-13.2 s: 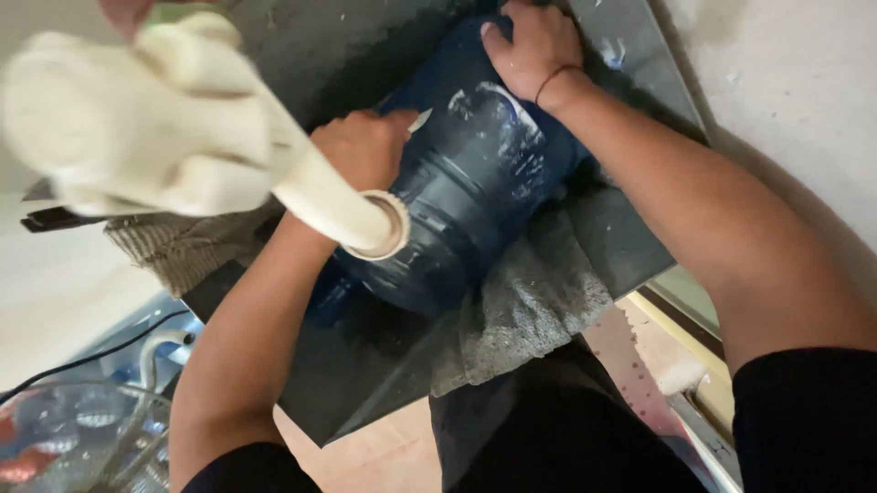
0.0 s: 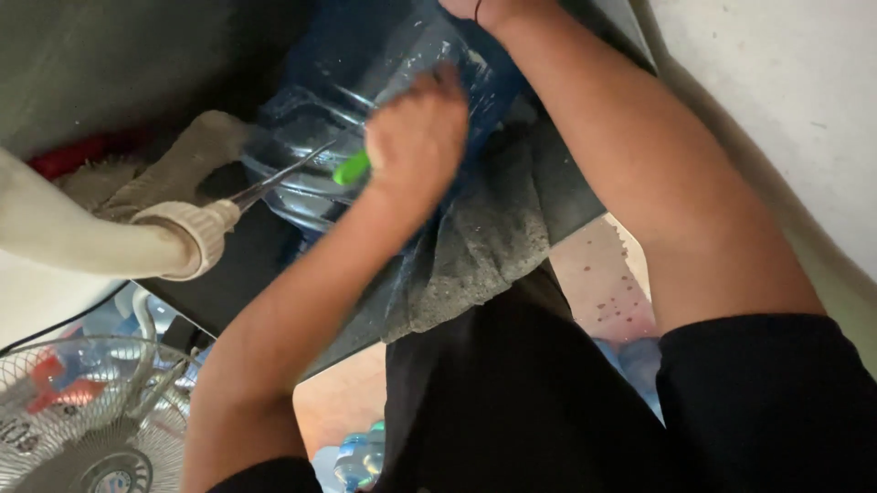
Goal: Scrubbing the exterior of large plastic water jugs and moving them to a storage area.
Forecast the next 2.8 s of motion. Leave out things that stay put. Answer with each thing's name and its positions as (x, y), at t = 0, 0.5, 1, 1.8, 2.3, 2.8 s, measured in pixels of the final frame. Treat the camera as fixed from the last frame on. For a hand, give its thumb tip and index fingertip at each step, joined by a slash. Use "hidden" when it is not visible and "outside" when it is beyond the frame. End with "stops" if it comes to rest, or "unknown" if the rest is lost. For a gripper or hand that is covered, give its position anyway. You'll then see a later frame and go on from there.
large blue plastic water jug: hidden hidden (411, 108) (375, 129) (391, 116) (386, 120)
green-handled knife: (395, 137) (390, 130) (329, 175) (269, 201) (264, 190) (253, 196)
left hand: (433, 105)/(436, 80) (431, 115)/(444, 74) (347, 190)/(331, 142) (313, 188)/(274, 156) (324, 181)/(262, 174) (294, 171)/(246, 173)

